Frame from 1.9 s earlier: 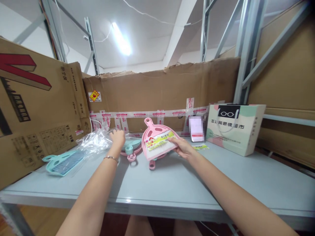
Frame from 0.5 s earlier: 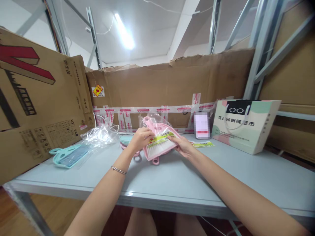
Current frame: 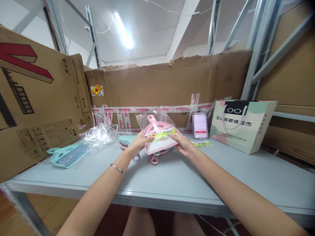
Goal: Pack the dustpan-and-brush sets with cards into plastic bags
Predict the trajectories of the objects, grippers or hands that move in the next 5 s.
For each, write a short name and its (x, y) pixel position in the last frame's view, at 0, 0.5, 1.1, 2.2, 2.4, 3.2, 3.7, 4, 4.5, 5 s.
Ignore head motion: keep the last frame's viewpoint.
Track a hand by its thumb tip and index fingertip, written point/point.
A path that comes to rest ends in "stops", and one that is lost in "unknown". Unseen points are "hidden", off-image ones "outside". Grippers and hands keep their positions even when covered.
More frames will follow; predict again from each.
pink dustpan and brush set with card: (159, 136) (159, 136) (156, 136) (158, 130) (158, 129) (158, 128) (158, 124) (157, 121) (161, 130) (158, 128)
clear plastic bag: (153, 125) (155, 127) (155, 132) (158, 132) (158, 131) (158, 131) (158, 128) (157, 124) (161, 132) (158, 130)
left hand: (155, 137)/(155, 132) (154, 140)/(152, 133) (149, 132)/(151, 133) (151, 135)/(147, 132) (151, 135)/(147, 131) (155, 139)/(152, 131) (151, 137)/(148, 131) (151, 133)/(147, 130) (155, 138)/(153, 132) (152, 134)/(150, 132)

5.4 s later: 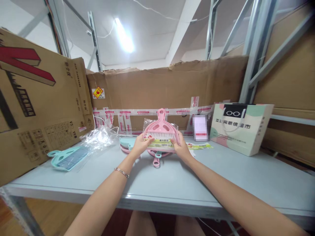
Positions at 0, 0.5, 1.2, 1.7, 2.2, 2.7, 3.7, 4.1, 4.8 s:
pink dustpan and brush set with card: (161, 134) (233, 153) (228, 157) (236, 158) stops
clear plastic bag: (161, 135) (235, 155) (231, 159) (238, 160) stops
teal dustpan: (127, 142) (127, 142) (127, 142) (136, 140) (147, 127) (172, 165) (166, 156) (164, 158) (164, 154)
teal hand brush: (158, 155) (158, 155) (158, 155) (158, 155) (158, 155) hidden hidden (178, 131) (162, 151)
left hand: (155, 138)/(152, 136) (148, 129)/(150, 132) (150, 135)/(152, 139) (139, 145)/(134, 146) (137, 137)/(141, 138) (158, 139)/(158, 130) (156, 148)/(160, 139) (155, 147)/(159, 138) (160, 143)/(161, 141)
right hand: (170, 137)/(173, 129) (248, 152)/(241, 148) (234, 148)/(237, 140) (172, 143)/(168, 139) (178, 135)/(176, 133) (173, 155)/(166, 149) (172, 146)/(169, 146) (185, 125)/(184, 124) (168, 139)/(170, 139)

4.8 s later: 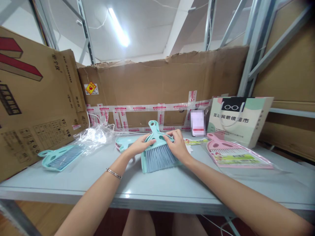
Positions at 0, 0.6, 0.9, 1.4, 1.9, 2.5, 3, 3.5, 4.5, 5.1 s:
teal dustpan: (160, 151) (165, 156) (165, 156) (159, 154) (160, 154) (158, 153) (159, 152) (158, 152) (157, 138) (158, 134)
teal hand brush: (159, 148) (163, 153) (164, 153) (158, 151) (159, 150) (158, 149) (158, 150) (157, 149) (155, 135) (156, 130)
colorful printed card: (196, 142) (196, 142) (196, 142) (188, 141) (188, 141) (188, 141) (188, 142) (185, 144) hidden (166, 138)
left hand: (157, 140)/(158, 137) (159, 142)/(161, 142) (159, 141)/(160, 142) (155, 140)/(156, 143) (155, 141)/(157, 143) (154, 140)/(155, 142) (153, 141)/(155, 142) (153, 141)/(155, 142) (147, 128)/(154, 131) (150, 129)/(153, 128)
right hand: (165, 136)/(167, 136) (161, 136)/(159, 138) (160, 136)/(158, 139) (191, 147)/(189, 141) (194, 145)/(187, 139) (193, 143)/(189, 142) (191, 146)/(188, 144) (193, 151)/(182, 142) (165, 139)/(158, 134) (156, 155)/(149, 139)

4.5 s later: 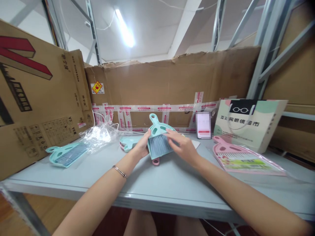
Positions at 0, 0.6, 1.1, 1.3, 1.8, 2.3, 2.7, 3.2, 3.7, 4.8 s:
teal dustpan: (162, 138) (163, 134) (165, 133) (162, 132) (169, 131) (168, 131) (174, 129) (164, 143) (166, 137) (165, 136)
teal hand brush: (159, 136) (162, 130) (164, 129) (160, 128) (167, 127) (166, 127) (172, 125) (161, 139) (163, 134) (163, 132)
colorful printed card: hidden (174, 139) (168, 140) (164, 138) (172, 134) (172, 133) (178, 131) (167, 143) (169, 138) (167, 140)
clear plastic bag: hidden hidden hidden hidden hidden (99, 135) (105, 133) (130, 134) (153, 125) (158, 127)
left hand: (151, 128)/(159, 131) (155, 130)/(158, 128) (161, 140)/(160, 132) (159, 138)/(158, 129) (156, 132)/(155, 125) (114, 139)/(115, 138) (127, 142)/(127, 138) (133, 134)/(134, 136) (154, 136)/(155, 138) (161, 143)/(158, 135)
right hand: (170, 139)/(163, 134) (160, 156)/(154, 139) (164, 153)/(159, 135) (171, 140)/(176, 124) (171, 132)/(172, 129) (172, 132)/(174, 128) (178, 130)/(179, 126) (169, 139)/(167, 136) (169, 138)/(169, 135) (177, 133)/(182, 132)

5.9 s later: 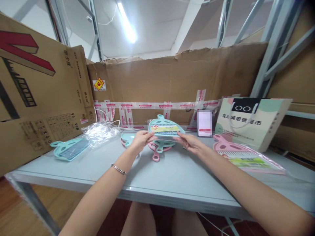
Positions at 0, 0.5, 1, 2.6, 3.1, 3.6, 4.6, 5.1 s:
teal dustpan: (165, 129) (166, 126) (164, 120) hidden (238, 152) (244, 151) stops
teal hand brush: (164, 126) (165, 122) (164, 115) hidden (234, 148) (239, 146) stops
colorful printed card: (165, 129) (166, 127) (164, 125) hidden (245, 158) (250, 155) stops
clear plastic bag: (165, 130) (165, 129) (163, 123) hidden (240, 155) (247, 153) stops
teal dustpan: (128, 138) (128, 138) (128, 138) (128, 138) (130, 138) (149, 125) (172, 145) (174, 150)
left hand: (156, 133)/(154, 135) (159, 140)/(159, 125) (152, 127)/(149, 117) (156, 127)/(156, 126) (147, 138)/(145, 139) (145, 134)/(149, 132) (161, 139)/(166, 133) (163, 140)/(167, 133)
right hand: (177, 134)/(177, 133) (179, 129)/(181, 133) (173, 133)/(179, 120) unknown

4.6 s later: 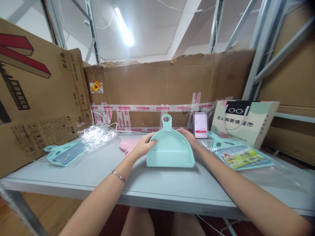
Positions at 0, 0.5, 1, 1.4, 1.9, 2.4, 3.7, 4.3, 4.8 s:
teal dustpan: (170, 147) (172, 152) (172, 154) (168, 149) (168, 149) (168, 150) (166, 152) (162, 151) (163, 151)
teal hand brush: hidden hidden hidden (190, 136) (165, 145) (167, 147) (164, 148) (160, 147) (161, 148)
left hand: (159, 142)/(163, 135) (161, 143)/(165, 136) (161, 144)/(165, 136) (159, 137)/(162, 133) (161, 136)/(164, 133) (159, 137)/(162, 136) (164, 130)/(163, 133) (162, 135)/(162, 136) (161, 135)/(161, 138)

